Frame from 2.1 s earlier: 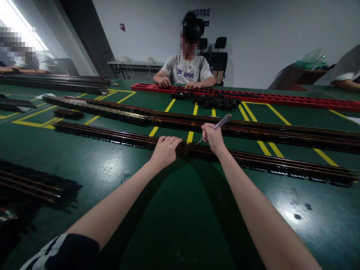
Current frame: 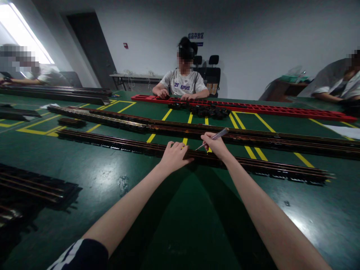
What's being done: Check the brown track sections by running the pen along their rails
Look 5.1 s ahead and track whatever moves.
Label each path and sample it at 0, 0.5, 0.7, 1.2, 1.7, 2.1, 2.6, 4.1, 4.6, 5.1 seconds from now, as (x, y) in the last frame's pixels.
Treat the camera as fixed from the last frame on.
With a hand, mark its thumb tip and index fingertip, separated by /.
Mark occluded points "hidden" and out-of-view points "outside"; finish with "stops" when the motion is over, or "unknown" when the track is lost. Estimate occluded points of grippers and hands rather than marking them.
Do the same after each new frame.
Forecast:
silver pen: (214, 138) (220, 141) (221, 141) (223, 140) (224, 140) (224, 140) (225, 141) (229, 141) stops
long brown track section: (183, 154) (182, 154) (182, 155) (182, 155) (182, 154) (181, 154) (173, 153) stops
left hand: (193, 158)/(188, 149) (193, 154)/(190, 150) (193, 155)/(191, 150) (192, 155)/(190, 150) (192, 154)/(191, 149) (191, 154)/(196, 149) stops
right hand: (198, 135)/(205, 143) (205, 138)/(212, 146) (205, 138)/(213, 146) (207, 137)/(213, 145) (208, 137)/(213, 145) (209, 137)/(215, 146) (209, 138)/(216, 146) (212, 138)/(218, 146) stops

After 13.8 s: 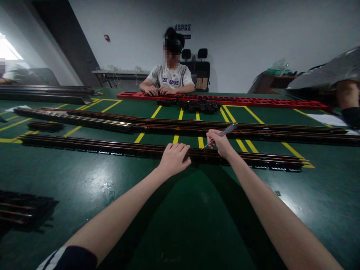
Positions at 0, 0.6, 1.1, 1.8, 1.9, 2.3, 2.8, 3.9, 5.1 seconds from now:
long brown track section: (161, 151) (161, 152) (161, 152) (151, 152) (150, 152) (149, 151) (148, 151) (148, 151) (143, 151)
left hand: (189, 155)/(190, 147) (190, 155)/(190, 147) (189, 155)/(190, 147) (183, 152)/(189, 147) (182, 152)/(189, 146) (182, 152)/(190, 146) (179, 152)/(189, 146) (192, 156)/(188, 148) (186, 153)/(189, 147)

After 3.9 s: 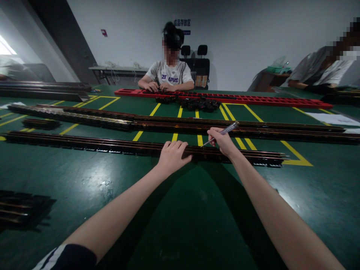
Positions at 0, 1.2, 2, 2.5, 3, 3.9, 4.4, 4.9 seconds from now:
long brown track section: (146, 149) (142, 148) (136, 148) (132, 148) (131, 148) (132, 148) (130, 148) (124, 147)
left hand: (191, 154)/(187, 146) (185, 151)/(188, 145) (181, 150)/(188, 145) (178, 150)/(187, 144) (181, 150)/(188, 144) (189, 152)/(188, 145) (187, 151)/(189, 145) (183, 150)/(189, 145)

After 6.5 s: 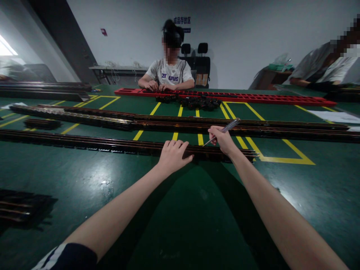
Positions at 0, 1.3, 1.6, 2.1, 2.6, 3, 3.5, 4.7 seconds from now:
long brown track section: (120, 146) (115, 146) (113, 146) (108, 145) stops
left hand: (193, 154)/(188, 144) (187, 151)/(189, 144) (185, 150)/(189, 144) (181, 149)/(188, 143) (181, 149)/(189, 144) (181, 149)/(188, 144) (182, 149)/(189, 144) (193, 153)/(186, 146)

